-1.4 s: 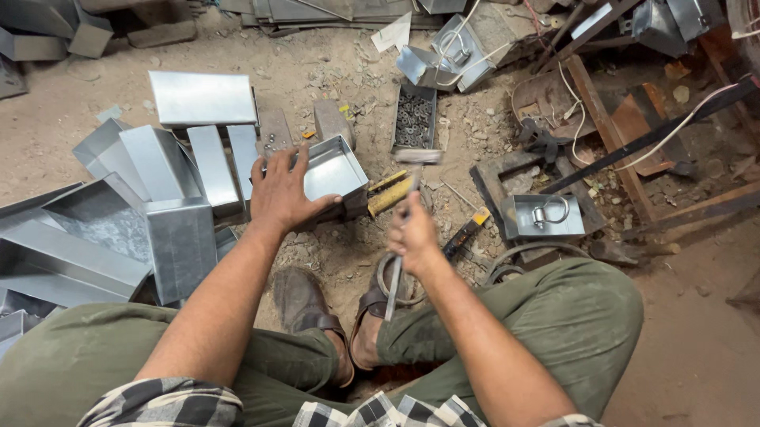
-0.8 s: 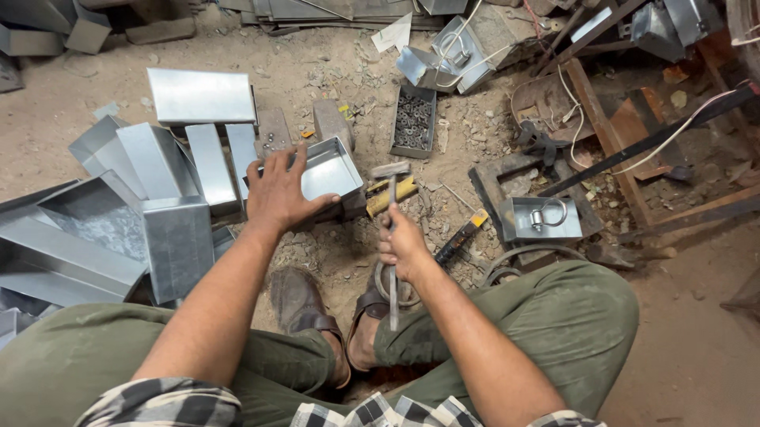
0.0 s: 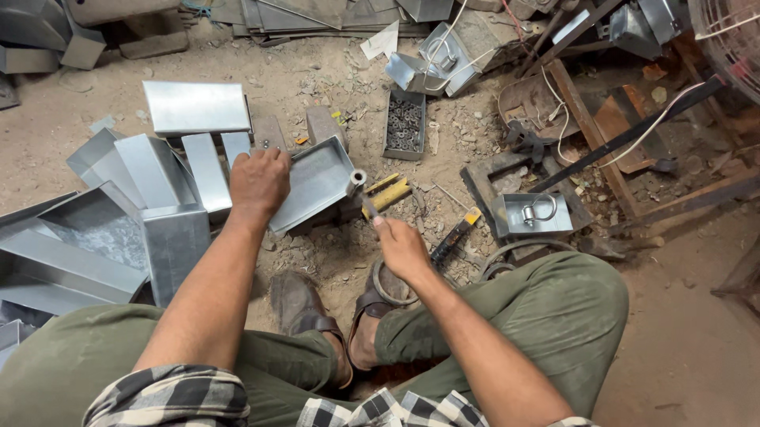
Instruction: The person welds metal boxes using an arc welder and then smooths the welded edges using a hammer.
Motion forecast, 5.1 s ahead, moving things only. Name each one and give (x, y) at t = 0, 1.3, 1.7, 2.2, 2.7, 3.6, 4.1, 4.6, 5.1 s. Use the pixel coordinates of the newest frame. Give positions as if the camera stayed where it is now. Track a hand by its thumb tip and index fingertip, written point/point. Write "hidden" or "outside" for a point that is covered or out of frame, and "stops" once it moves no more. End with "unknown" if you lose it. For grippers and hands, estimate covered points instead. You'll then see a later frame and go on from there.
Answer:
rectangular sheet metal box: (306, 185) (287, 164) (277, 173) (274, 177) (269, 175) (273, 172) stops
metal hammer: (380, 225) (387, 214) (326, 225) (311, 225) (308, 225) (315, 230) (308, 220) (299, 226) (369, 222)
left hand: (277, 161)/(280, 169) (257, 164)/(257, 149) (249, 176)/(251, 158) (249, 178)/(251, 160) (282, 222)/(267, 207) (292, 212)/(292, 207) (294, 213)/(292, 207) (293, 212)/(291, 210) (295, 205)/(294, 203)
right hand: (378, 218)/(378, 239) (388, 208)/(386, 231) (330, 219)/(337, 237) (323, 224)/(334, 238) (317, 222)/(325, 234) (315, 228)/(326, 244) (320, 216)/(327, 226) (310, 224)/(325, 238) (374, 214)/(374, 236)

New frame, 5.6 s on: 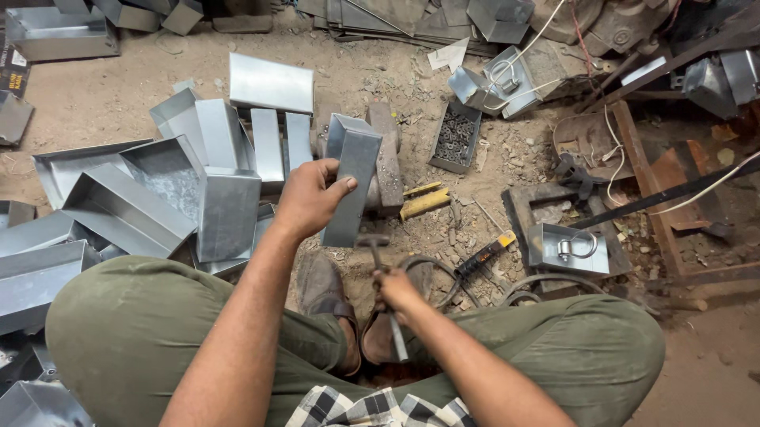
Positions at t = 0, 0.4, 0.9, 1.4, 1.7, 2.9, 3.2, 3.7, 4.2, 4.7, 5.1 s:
rectangular sheet metal box: (350, 178) (338, 197) (354, 177) (348, 174) (349, 163) (357, 153) stops
metal hammer: (386, 294) (375, 300) (359, 300) stops
yellow and black welding electrode holder: (486, 254) (486, 254) (486, 254) (480, 256) (475, 257) (471, 208) (462, 216) stops
left hand: (354, 179)/(353, 179) (348, 177)/(348, 177) (363, 158)/(359, 157) (339, 197)/(351, 150) (339, 175)/(360, 140) (450, 261)/(443, 238) (443, 258)/(435, 252) (445, 261)/(434, 257) (444, 261)/(431, 261) stops
right hand: (376, 271)/(373, 277) (367, 290)/(373, 289) (445, 199)/(406, 202) (493, 232)/(485, 239) (471, 243)/(461, 251) (445, 220)/(468, 206) (436, 225)/(458, 214) (437, 226)/(455, 219) stops

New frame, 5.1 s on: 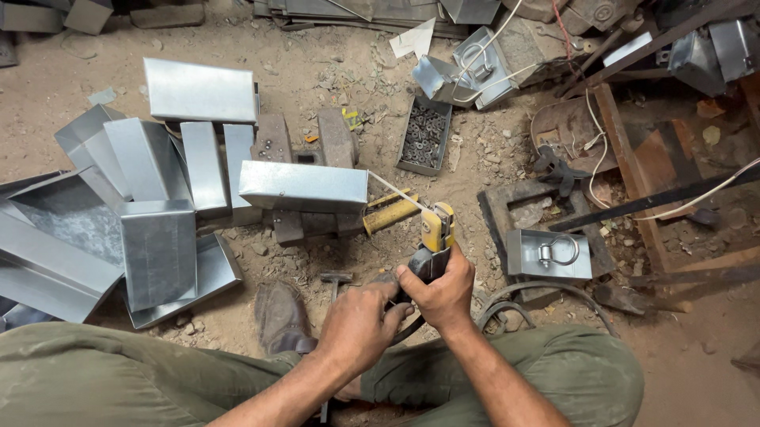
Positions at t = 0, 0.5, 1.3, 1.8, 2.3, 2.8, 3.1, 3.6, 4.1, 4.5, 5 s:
left hand: (410, 309)/(392, 308) (410, 309)/(393, 308) (409, 310)/(404, 293) (409, 311)/(394, 308) (409, 310)/(404, 291) (406, 309)/(394, 300) (408, 310)/(393, 304) (406, 309)/(398, 296) (409, 311)/(394, 306) (409, 310)/(395, 304) (405, 307)/(397, 292)
right hand: (402, 265)/(422, 258) (403, 264)/(423, 255) (406, 265)/(428, 255) (405, 265)/(425, 258) (405, 264)/(423, 253) (406, 265)/(424, 248) (403, 265)/(423, 256) (402, 265)/(422, 256) (405, 266)/(427, 257) (403, 263)/(423, 256) (415, 261)/(433, 246)

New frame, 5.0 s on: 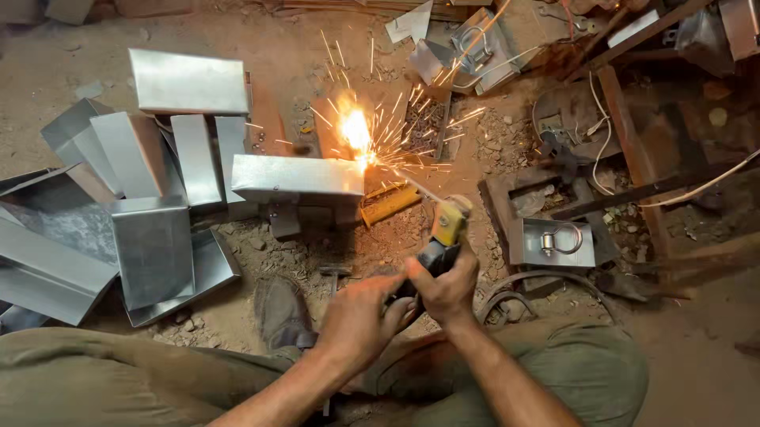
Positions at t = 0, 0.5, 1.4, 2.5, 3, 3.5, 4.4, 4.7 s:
rectangular sheet metal box: (297, 179) (297, 179) (297, 179) (297, 179) (297, 179) (297, 179) (310, 210) (299, 176)
yellow and black welding electrode holder: (439, 247) (436, 253) (436, 253) (436, 252) (438, 254) (450, 245) (454, 237) (456, 239)
left hand: (405, 303)/(397, 289) (414, 316)/(400, 307) (415, 314)/(408, 296) (417, 319)/(402, 308) (420, 318)/(408, 305) (406, 316)/(394, 298) (303, 230)/(302, 200) (295, 174)/(293, 168)
right hand: (414, 257)/(433, 241) (407, 269)/(428, 259) (408, 268)/(428, 254) (407, 271)/(427, 256) (410, 272)/(429, 259) (421, 259)/(441, 251) (422, 246)/(443, 240) (424, 247)/(444, 241)

